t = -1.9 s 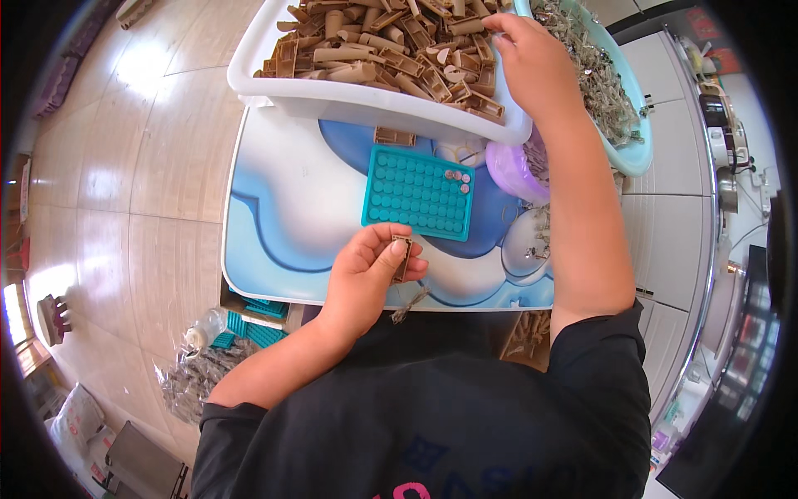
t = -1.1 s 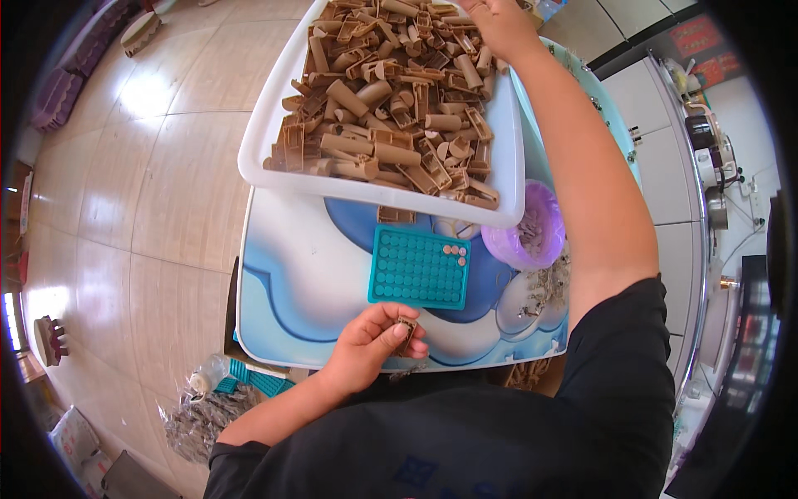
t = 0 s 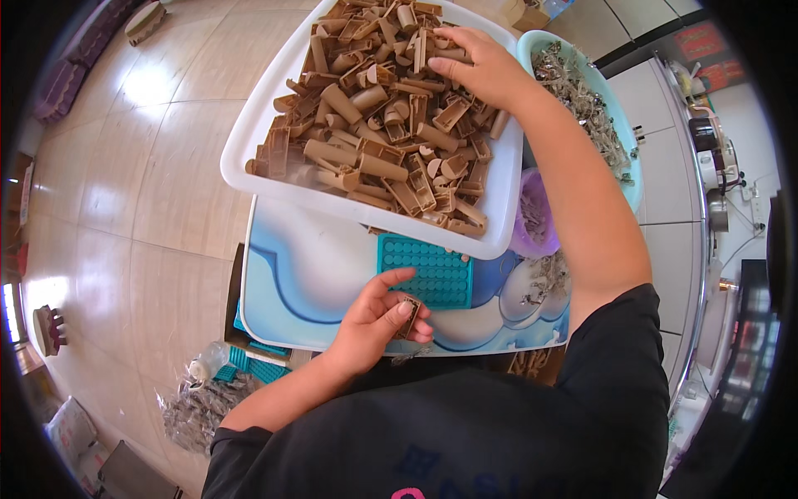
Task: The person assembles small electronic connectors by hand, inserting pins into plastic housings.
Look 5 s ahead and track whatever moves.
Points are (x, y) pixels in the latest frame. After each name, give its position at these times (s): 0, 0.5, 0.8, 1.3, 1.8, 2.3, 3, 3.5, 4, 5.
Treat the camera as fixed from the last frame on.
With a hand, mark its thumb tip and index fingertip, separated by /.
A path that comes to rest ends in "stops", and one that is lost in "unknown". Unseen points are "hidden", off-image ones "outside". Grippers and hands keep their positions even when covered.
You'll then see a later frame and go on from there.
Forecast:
white plastic bin of brown housings: (382, 127) (376, 135) (374, 131) (393, 105) (391, 100) (386, 101) (403, 99) (406, 104) (421, 198) (421, 198)
brown battery housing with cells and wire: (408, 317) (407, 310) (392, 318) (431, 257) (390, 273) (326, 221) (247, 197) (261, 186) (254, 220) (422, 341)
left hand: (407, 302)/(411, 275) (401, 285)/(400, 249) (390, 295)/(388, 258) (423, 231)/(440, 214) (380, 245)/(380, 214) (319, 194)/(297, 155) (236, 178)/(229, 155) (266, 166)/(284, 141) (247, 203)/(268, 184) (416, 329)/(432, 310)
right hand: (435, 64)/(439, 30) (427, 49)/(442, 26) (425, 44)/(435, 24) (426, 84)/(425, 44) outside (367, 28)/(375, 10) (370, 21)/(366, 15) (371, 112)/(361, 97) (491, 159)/(483, 135) (483, 321)/(493, 287)

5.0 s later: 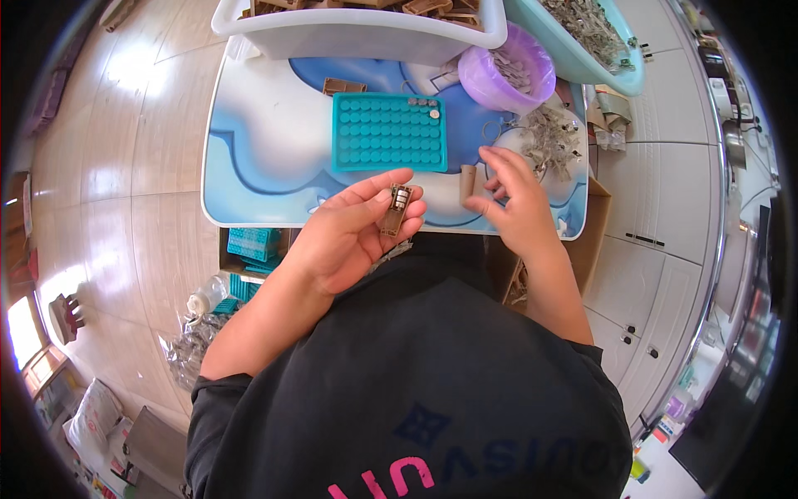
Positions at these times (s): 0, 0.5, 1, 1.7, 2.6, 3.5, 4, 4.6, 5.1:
brown battery housing with cells and wire: (395, 211) (404, 205) (392, 192) (400, 198) (407, 206) (414, 216) (428, 203) (422, 202) (399, 178)
brown rounded housing cover: (468, 185) (436, 214) (404, 275) (408, 267) (411, 211) (415, 212) (429, 198) (422, 201) (399, 177)
left hand: (384, 192)/(408, 175) (393, 189)/(413, 174) (377, 177)/(392, 156) (384, 180)/(398, 163) (394, 188)/(413, 168) (428, 223)/(426, 177) (414, 213)/(413, 197) (415, 189)/(438, 175) (385, 152)/(412, 150)
right hand: (474, 197)/(482, 156) (433, 241)/(452, 186) (420, 305)/(385, 228) (421, 290)/(390, 234) (413, 243)/(434, 179) (427, 221)/(430, 180) (443, 203)/(440, 181) (522, 91)/(523, 82) (504, 66)/(504, 60)

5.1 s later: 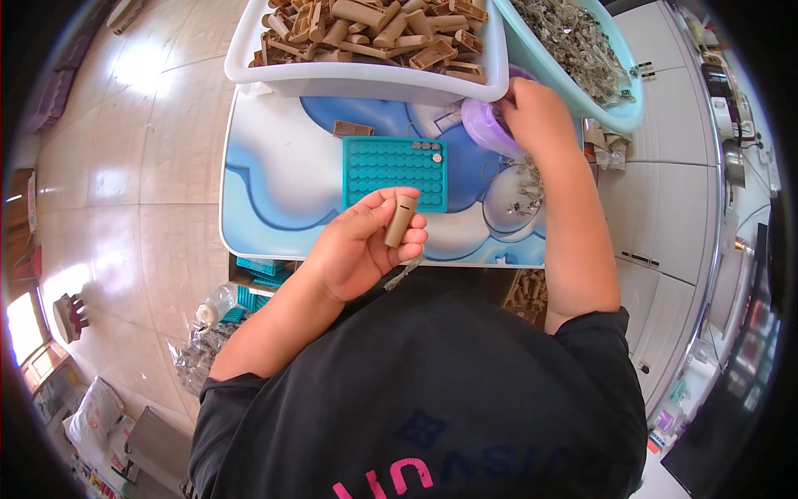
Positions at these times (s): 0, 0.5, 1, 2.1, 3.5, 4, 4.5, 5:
brown battery housing with cells and wire: (400, 221) (415, 220) (424, 221) (424, 245) (568, 254) hidden hidden hidden
brown rounded housing cover: (400, 221) (415, 220) (424, 221) (424, 245) (568, 254) hidden hidden hidden
small clear plastic tab: hidden (523, 105) (451, 203) (442, 236) hidden hidden hidden hidden
open brown plastic housing: (354, 130) (354, 130) (354, 130) (354, 130) (353, 131) (326, 156) (371, 280) (408, 236)
bundled silver wire with small switch: hidden hidden hidden hidden hidden hidden (536, 165) (543, 185)
left hand: (388, 198)/(412, 194) (405, 195)/(430, 192) (415, 196)/(433, 196) (421, 220)/(438, 218) (335, 146)/(354, 120) (313, 168)/(327, 158) (367, 291)/(381, 271) (409, 232)/(421, 205)
right hand: (501, 103)/(502, 95) (528, 105)/(529, 105) (467, 202)/(465, 193) (453, 246)/(459, 234) (564, 261)/(570, 239) (574, 253)/(580, 245) (537, 160)/(542, 153) (564, 180)/(553, 170)

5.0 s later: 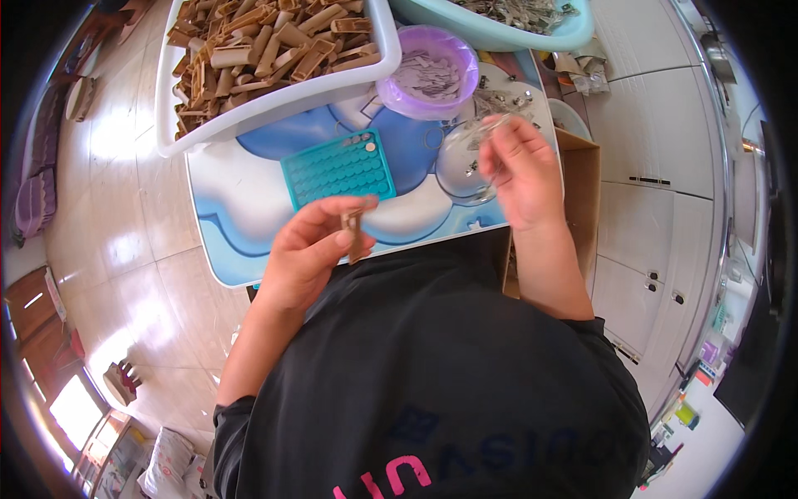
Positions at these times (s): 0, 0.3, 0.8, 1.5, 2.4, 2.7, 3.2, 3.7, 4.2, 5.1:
open brown plastic housing: (353, 236) (392, 235) (359, 243) (363, 237) (353, 248) (355, 233) (350, 231) (324, 233) (342, 230) (341, 233)
bundled silver wire with small switch: (484, 140) (430, 235) (364, 192) (364, 290) (359, 290) (357, 268) (355, 264) (358, 278) (341, 283) (338, 283)
left hand: (349, 233)/(358, 202) (395, 245)/(404, 214) (363, 249)/(369, 217) (365, 228)/(382, 212) (360, 222)/(373, 238) (360, 218)/(368, 224) (349, 209)/(360, 215) (321, 199)/(350, 195) (325, 201)/(356, 191) (332, 208)/(356, 193)
right hand: (505, 127)/(492, 120) (423, 183)/(400, 181) (443, 186)/(431, 171) (374, 232)/(386, 226) (388, 227)/(390, 219) (384, 227)/(386, 214) (381, 229)/(385, 220) (376, 216)/(380, 212) (360, 215)/(363, 208) (358, 212)/(360, 206)

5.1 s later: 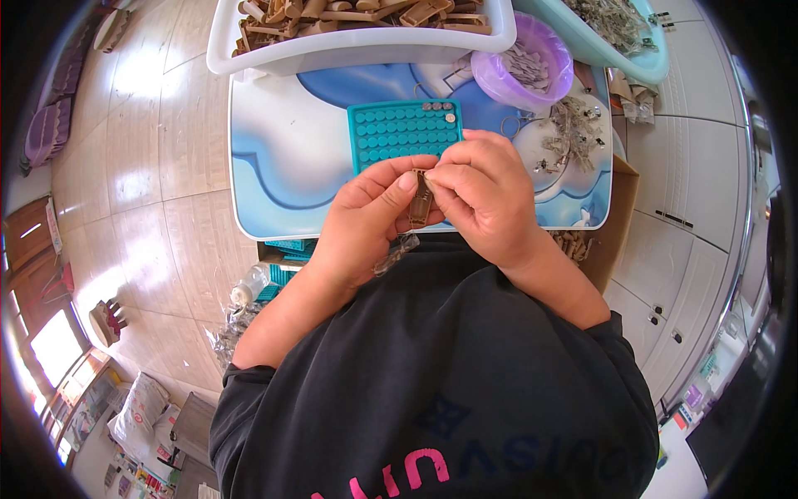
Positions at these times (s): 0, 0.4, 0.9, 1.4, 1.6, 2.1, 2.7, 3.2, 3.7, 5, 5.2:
open brown plastic housing: (420, 200) (416, 203) (400, 175) (397, 173) (397, 174) (393, 173) (408, 199) (399, 180) stops
bundled silver wire with small switch: (397, 254) (391, 260) (413, 244) (429, 235) (429, 236) (398, 232) (393, 249) (393, 229) stops
silver button cell: (450, 119) (450, 119) (450, 119) (450, 119) (450, 119) (450, 119) (450, 119) (435, 139) (402, 169) stops
silver button cell: (448, 107) (448, 107) (448, 107) (448, 107) (448, 107) (448, 107) (448, 107) (448, 107) (448, 107) (405, 167) (404, 167)
silver button cell: (438, 107) (438, 107) (438, 107) (438, 107) (438, 107) (438, 107) (438, 107) (438, 107) (438, 107) (439, 107) (423, 133)
left hand: (408, 171)/(433, 161) (408, 176)/(430, 171) (394, 161)/(405, 150) (377, 155)/(389, 141) (378, 156)/(390, 142) (381, 159)/(391, 147) (403, 181)/(419, 169) (387, 166)/(400, 156) stops
right hand: (436, 181)/(444, 176) (431, 183)/(439, 176) (421, 199)/(440, 170) (426, 206)/(433, 195) (426, 204)/(427, 194) (412, 214)/(407, 196) (421, 178)/(425, 170) (439, 146)/(447, 138) (431, 146)/(432, 134) (444, 112)/(448, 105) (432, 137)/(439, 131)

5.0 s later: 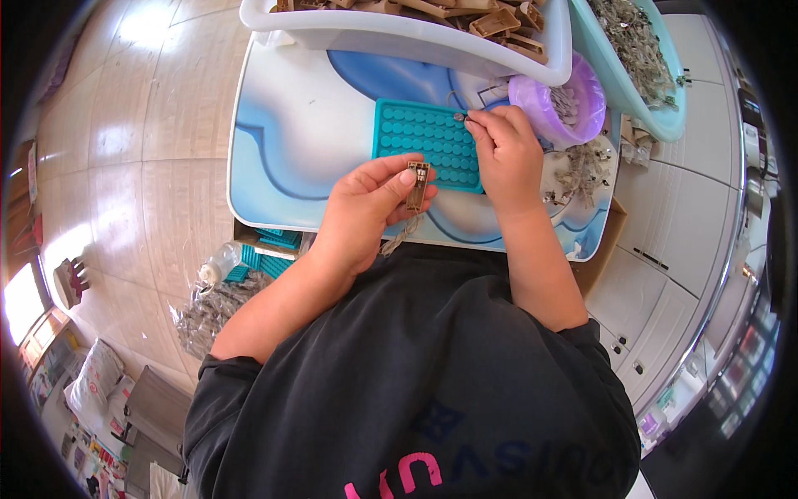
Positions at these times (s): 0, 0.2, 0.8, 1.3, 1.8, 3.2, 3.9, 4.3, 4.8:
open brown plastic housing: (416, 186) (415, 185) (414, 191) (399, 190) (407, 184) (432, 218) (433, 217) (431, 204) (430, 201)
bundled silver wire with small switch: (400, 236) (399, 235) (402, 240) (395, 235) (404, 239) (414, 257) (416, 265) (418, 253) (414, 251)
silver button cell: (468, 119) (451, 143) (417, 179) hidden hidden hidden hidden hidden hidden
brown rounded housing cover: hidden hidden (491, 23) (491, 23) (503, 34) (467, 221) (455, 210) (462, 210) (445, 205)
left hand: (408, 169)/(421, 159) (408, 169)/(420, 159) (408, 171)/(422, 163) (393, 166)/(408, 162) (404, 157)/(418, 146) (442, 196)/(451, 194) (433, 189)/(454, 195) (427, 175)/(445, 175) (420, 170)/(449, 170)
right hand: (470, 124)/(476, 118) (456, 148)/(466, 143) (423, 177)/(433, 174) (487, 55)/(519, 39) (485, 58)/(511, 14) (480, 225)/(483, 210) (463, 251)/(466, 202) (459, 238)/(483, 187) (444, 227)/(467, 182)

